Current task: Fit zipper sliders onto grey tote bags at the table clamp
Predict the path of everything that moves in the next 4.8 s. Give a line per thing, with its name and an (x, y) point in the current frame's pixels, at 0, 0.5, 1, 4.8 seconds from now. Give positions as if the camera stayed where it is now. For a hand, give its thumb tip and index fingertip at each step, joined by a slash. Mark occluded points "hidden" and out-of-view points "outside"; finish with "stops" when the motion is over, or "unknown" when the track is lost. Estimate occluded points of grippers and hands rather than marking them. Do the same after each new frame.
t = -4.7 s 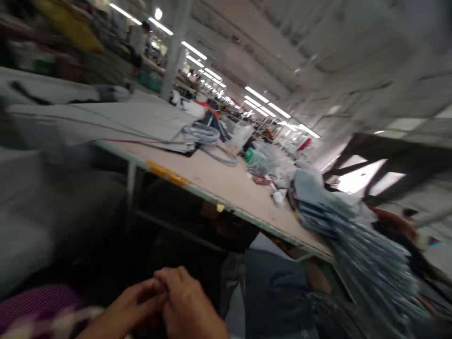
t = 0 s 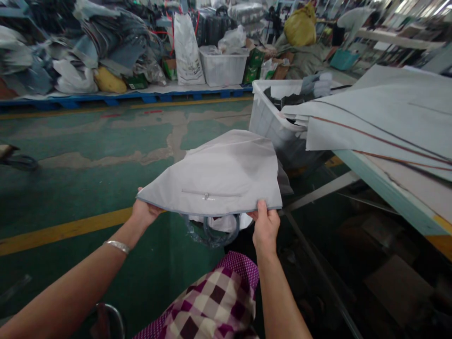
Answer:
grey tote bag with blue trim: (215, 179) (223, 202) hidden hidden
left hand: (142, 187)/(161, 190) (167, 253)/(170, 243) unknown
right hand: (261, 200)/(256, 200) (357, 172)/(329, 160) unknown

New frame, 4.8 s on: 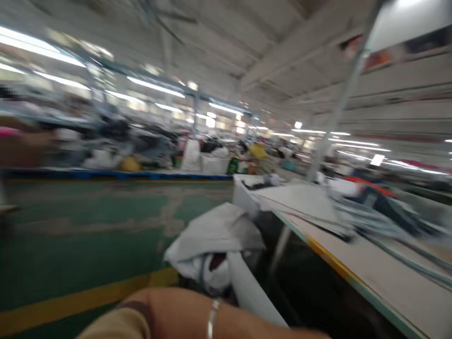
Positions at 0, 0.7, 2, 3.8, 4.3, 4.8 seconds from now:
grey tote bag with blue trim: hidden (249, 314) outside hidden (273, 290) outside

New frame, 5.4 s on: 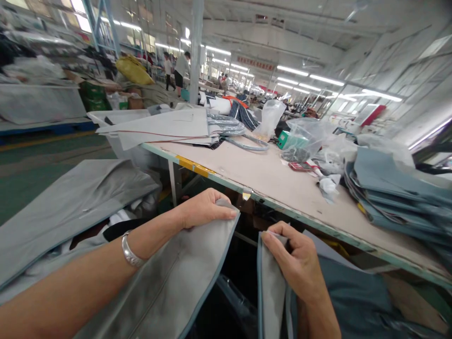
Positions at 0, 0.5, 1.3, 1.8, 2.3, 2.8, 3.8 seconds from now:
grey tote bag with blue trim: (212, 287) (219, 232) (222, 228) (224, 226) (224, 226) (224, 223) (224, 220)
left hand: (239, 214)/(227, 217) (240, 196)/(232, 199) (242, 198)/(236, 200) (243, 197)/(237, 200) (243, 196)/(237, 199) (243, 196)/(237, 198) (243, 201)/(235, 201)
right hand: (265, 230)/(269, 246) (254, 202)/(259, 214) (250, 201)/(255, 211) (250, 199)/(253, 210) (250, 197)/(254, 208) (250, 196)/(253, 208) (245, 212)/(246, 205)

